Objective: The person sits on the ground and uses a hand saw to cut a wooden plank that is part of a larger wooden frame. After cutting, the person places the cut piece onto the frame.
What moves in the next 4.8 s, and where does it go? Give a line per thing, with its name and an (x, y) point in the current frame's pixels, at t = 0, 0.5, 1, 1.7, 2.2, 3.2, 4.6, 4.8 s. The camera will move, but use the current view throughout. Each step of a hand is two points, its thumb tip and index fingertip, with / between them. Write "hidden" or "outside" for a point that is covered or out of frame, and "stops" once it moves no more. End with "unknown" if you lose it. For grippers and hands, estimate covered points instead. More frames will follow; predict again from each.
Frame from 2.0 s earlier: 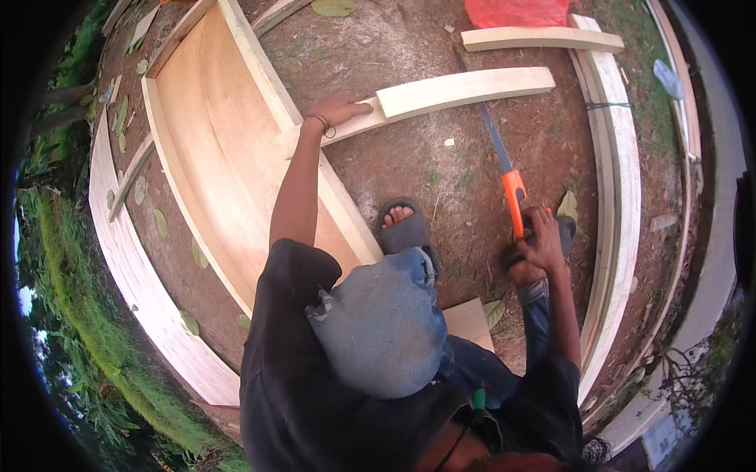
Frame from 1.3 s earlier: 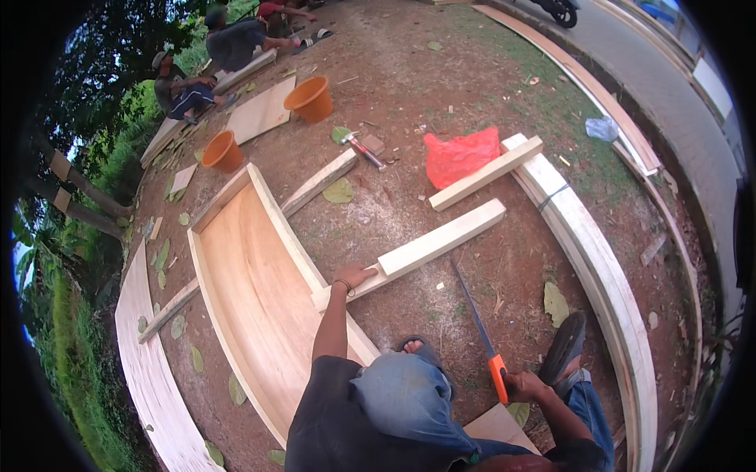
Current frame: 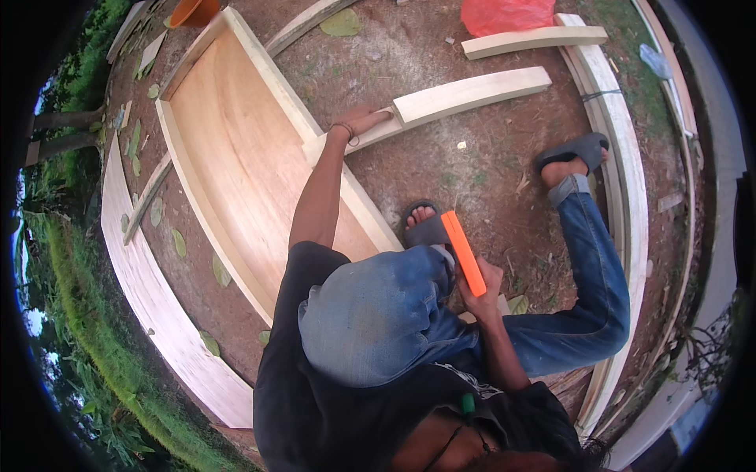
hand saw with orange handle: (449, 217) (448, 222) (444, 229) (443, 234) (442, 231) (437, 235) (438, 228) (444, 240)
left hand: (391, 117)/(381, 117) (389, 117)/(377, 121) (388, 117)/(378, 123) (388, 117)/(376, 122) (387, 114)/(375, 118) (383, 111)/(371, 118) (366, 102)/(356, 114) (366, 105)/(356, 117)
right hand: (456, 268)/(466, 273) (453, 275)/(462, 274) (446, 278)/(456, 276) (446, 278)/(453, 275) (445, 281)/(451, 276) (442, 290)/(451, 283) (441, 283)/(450, 280) (447, 292)/(455, 285)

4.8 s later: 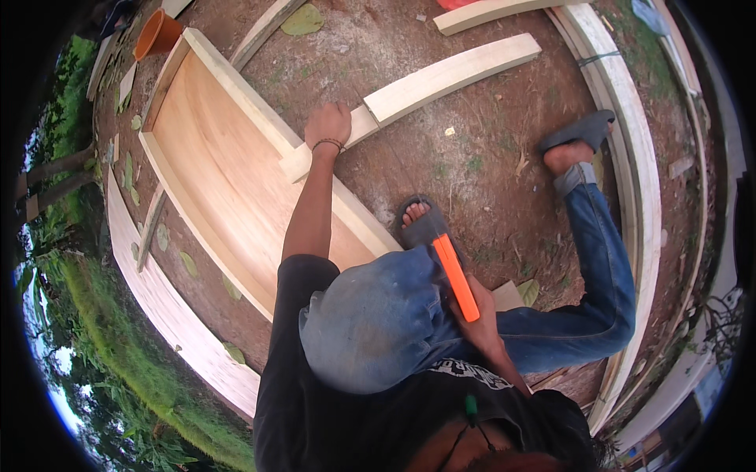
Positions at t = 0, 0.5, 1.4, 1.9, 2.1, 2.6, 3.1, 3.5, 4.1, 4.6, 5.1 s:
hand saw with orange handle: (439, 238) (430, 216) (444, 235) (415, 174) (445, 241) (439, 232) (420, 195) (440, 233) (390, 130) (396, 138) (404, 164)
right hand: (447, 292)/(454, 285) (442, 274)/(454, 269) (454, 293)/(462, 285) (437, 244)/(445, 239) (456, 297)/(465, 292) (447, 283)/(454, 271) (433, 249)/(438, 239) (446, 280)/(451, 267) (413, 197)/(415, 196) (414, 194)/(419, 192) (420, 220)/(428, 216)

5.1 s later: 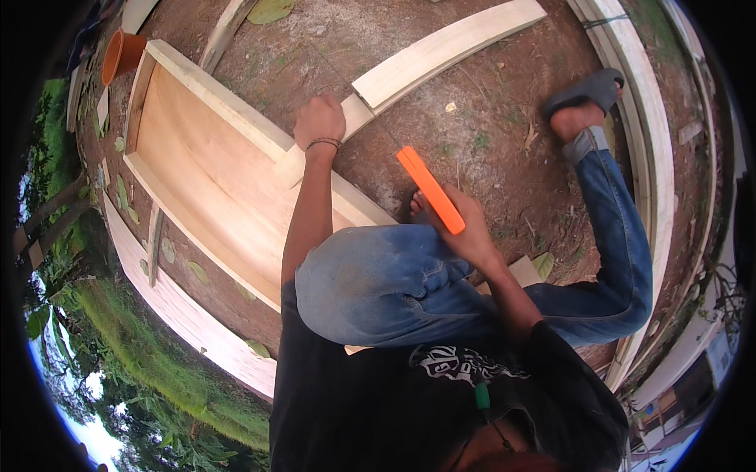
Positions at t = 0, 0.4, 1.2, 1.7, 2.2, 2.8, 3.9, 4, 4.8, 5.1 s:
hand saw with orange handle: (404, 152) (392, 132) (379, 109) (400, 143) (377, 123) (608, 184) (671, 207) (671, 209) (672, 215) (661, 208)
long wooden plank: (387, 104) (390, 104) (394, 102) (390, 101) (385, 97) (405, 84) (392, 61) stops
short wooden plank: (443, 44) (443, 44) (443, 44) (443, 44) (443, 44) (457, 39) (378, 15) stops
left hand: (326, 94)/(324, 109) (328, 94)/(325, 110) (333, 94)/(329, 111) (324, 91)/(322, 106) (320, 94)/(318, 107) (397, 93)/(353, 50) (344, 130)/(311, 103) (342, 130)/(309, 102) (338, 127)/(310, 99) (335, 127)/(309, 98)
right hand: (428, 210)/(436, 205) (417, 192)/(428, 188) (411, 180)/(415, 174) (429, 208)/(434, 200) (401, 179)/(407, 174) (592, 254)/(600, 252) (643, 258)/(647, 253) (643, 257)/(646, 253) (646, 264)/(646, 278) (641, 260)/(644, 272)

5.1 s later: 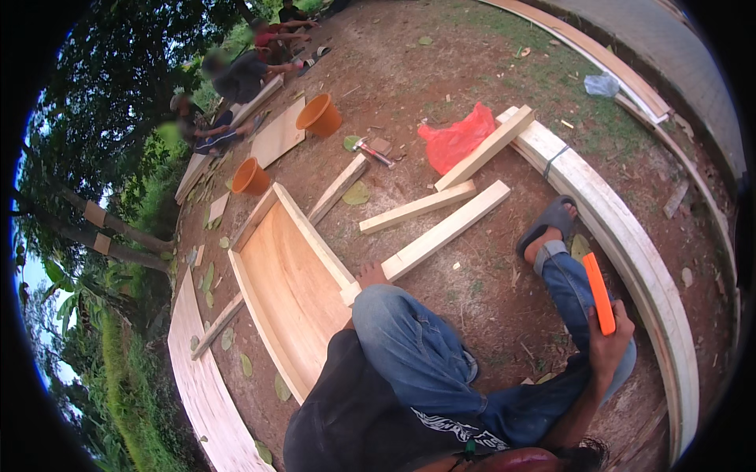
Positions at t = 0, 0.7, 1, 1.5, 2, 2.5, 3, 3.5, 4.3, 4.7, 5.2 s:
hand saw with orange handle: (588, 257) (584, 263) (579, 268) (578, 265) (581, 269) (585, 269) (586, 264) (506, 273) (477, 283) (463, 286) (457, 278)
long wooden plank: (430, 242) (434, 239) (433, 241) (430, 241) (430, 246) (443, 240) (432, 233) (434, 230) (448, 244) (436, 251) (425, 256)
left hand: (387, 284)/(373, 261) (387, 285)/(374, 263) (387, 286)/(371, 264) (387, 280)/(378, 270) (398, 292)/(381, 270) (407, 291)/(390, 272) (400, 275)/(386, 260) (400, 276)/(387, 254) (417, 286)/(404, 268) (407, 285)/(396, 271) (397, 290)/(386, 276)
right hand: (594, 308)/(603, 317) (588, 312)/(600, 315) (583, 315)/(595, 316) (587, 312)/(598, 315) (592, 309)/(603, 313) (594, 306)/(605, 314) (596, 308)/(602, 312) (525, 316)/(532, 320) (488, 330)/(489, 328) (474, 329)/(477, 334) (469, 319)/(471, 326)

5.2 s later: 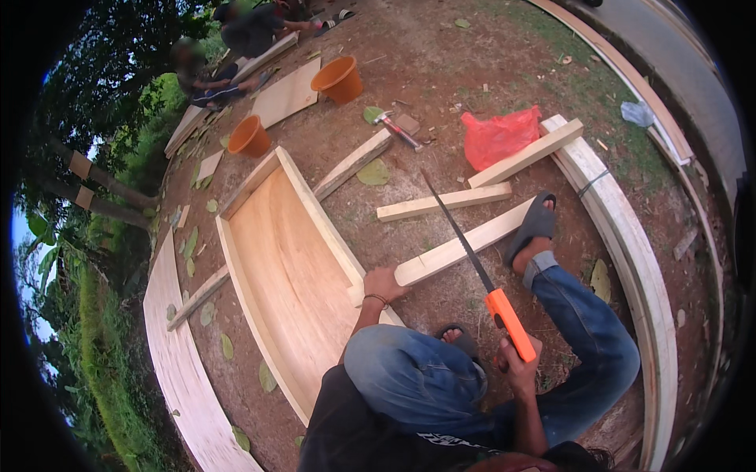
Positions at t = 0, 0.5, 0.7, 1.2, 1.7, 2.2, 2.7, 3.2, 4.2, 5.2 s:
hand saw with orange handle: (494, 294) (490, 287) (491, 290) (494, 289) (492, 287) (488, 291) (468, 303) (482, 343) (498, 345) (482, 325)
long wooden plank: (444, 255) (443, 254) (440, 255) (441, 252) (441, 246) (435, 241) (428, 249) (428, 245) (426, 248) (434, 239)
short wooden plank: (444, 202) (444, 202) (444, 202) (444, 202) (444, 202) (444, 202) (444, 202) (444, 202) (444, 202) (438, 182)
left hand: (409, 288)/(397, 271) (408, 288)/(395, 268) (407, 288)/(394, 268) (406, 286)/(393, 266) (410, 283)/(395, 265) (404, 276)/(392, 256) (404, 281)/(391, 261) (391, 251)/(383, 266) (386, 254)/(381, 268) (382, 193)/(373, 190)
right hand: (501, 340)/(502, 347) (497, 333)/(497, 338) (499, 335)/(500, 340) (498, 336)/(499, 342) (496, 334)/(496, 334) (502, 336)/(502, 335) (484, 342)/(485, 340) (497, 381)/(497, 378) (515, 385)/(518, 378) (500, 367)/(502, 366)

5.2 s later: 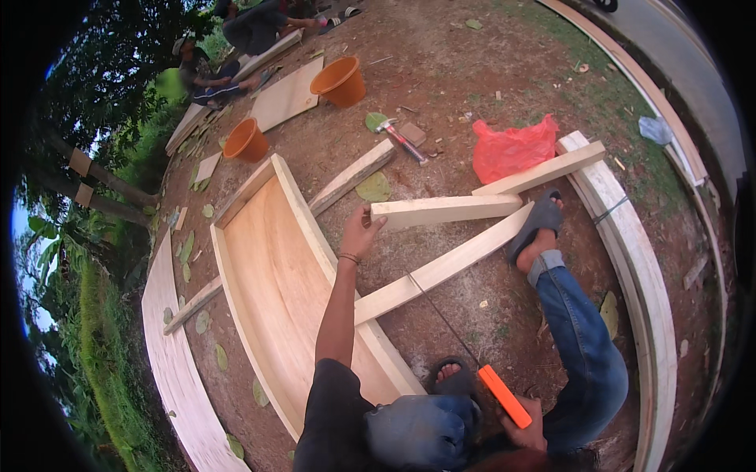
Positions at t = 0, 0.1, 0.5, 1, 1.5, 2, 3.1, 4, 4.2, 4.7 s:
hand saw with orange handle: (483, 369) (483, 368) (474, 367) (480, 373) (484, 362) (494, 353) (498, 368) (497, 365) (446, 289) (437, 284)
short wooden plank: (446, 210) (444, 200) (457, 152) (502, 139) (519, 162) (519, 162) (519, 162) hidden hidden hidden
left hand: (384, 217)/(375, 211) (383, 188)/(373, 189) (366, 106)/(365, 125) (433, 135)/(438, 143) (420, 261)/(412, 241) (396, 311)/(376, 281) (406, 298)/(387, 282) (404, 302)/(387, 282) (409, 298)/(392, 279) (410, 297)/(391, 281)
right hand: (497, 413)/(500, 412) (496, 411)/(500, 409) (486, 410)/(489, 406) (491, 417)/(496, 414) (495, 403)/(499, 402) (502, 399)/(504, 398) (513, 410)/(512, 411) (501, 398)/(498, 388) (465, 340)/(466, 339) (455, 340)/(456, 340)

